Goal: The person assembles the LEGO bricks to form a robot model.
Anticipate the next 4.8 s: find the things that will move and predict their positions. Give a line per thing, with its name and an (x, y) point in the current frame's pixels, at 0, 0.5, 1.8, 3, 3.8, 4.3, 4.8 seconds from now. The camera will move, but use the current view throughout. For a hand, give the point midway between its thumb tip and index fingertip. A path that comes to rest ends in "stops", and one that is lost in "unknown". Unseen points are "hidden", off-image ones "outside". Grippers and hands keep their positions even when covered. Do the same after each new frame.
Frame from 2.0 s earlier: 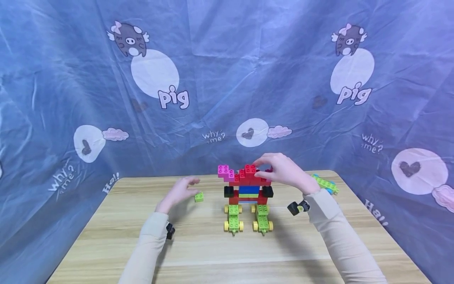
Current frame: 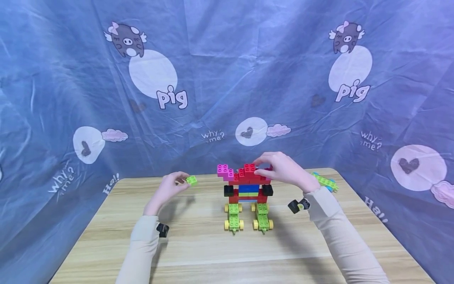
small lime green square brick: (192, 181) (190, 166) (236, 159) (249, 163) stops
left hand: (192, 182) (190, 167) (238, 161) (250, 164) stops

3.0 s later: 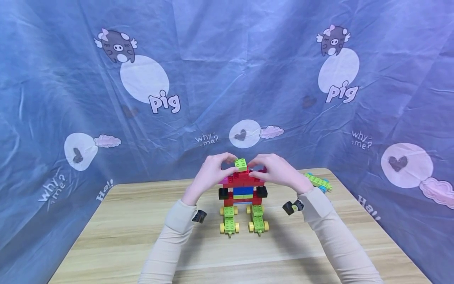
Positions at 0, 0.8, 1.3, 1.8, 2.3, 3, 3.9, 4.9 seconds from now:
left hand: (242, 166) (245, 167) (245, 167) (244, 167) (246, 167) (245, 168) (245, 168) (229, 168)

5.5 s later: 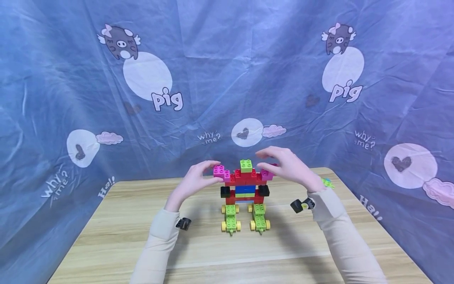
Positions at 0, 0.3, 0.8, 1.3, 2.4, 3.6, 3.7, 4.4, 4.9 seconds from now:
green car base with blue wheels: (326, 182) (326, 182) (326, 182) (326, 182) (315, 179) (315, 192) stops
right hand: (262, 162) (273, 159) (300, 158) (322, 164) (322, 187) (324, 197) stops

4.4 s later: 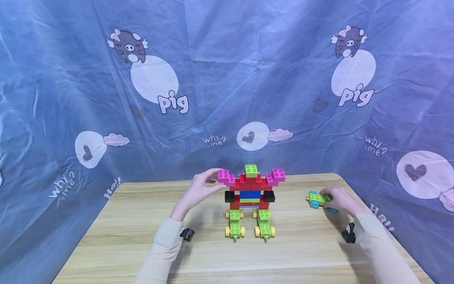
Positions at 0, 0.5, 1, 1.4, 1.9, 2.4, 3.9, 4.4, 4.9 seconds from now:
green car base with blue wheels: (323, 200) (322, 200) (324, 199) (327, 193) (324, 183) (321, 170) (283, 151) (271, 152) (263, 155)
right hand: (329, 203) (329, 205) (331, 202) (334, 197) (332, 186) (330, 174) (291, 155) (278, 157) (269, 160)

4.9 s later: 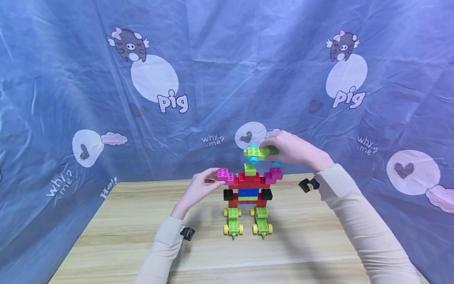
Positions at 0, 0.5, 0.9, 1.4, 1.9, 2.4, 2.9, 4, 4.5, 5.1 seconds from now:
green car base with blue wheels: (262, 153) (256, 155) (254, 156) (252, 158) (250, 159) stops
right hand: (267, 159) (262, 162) (259, 163) (256, 166) (254, 166) stops

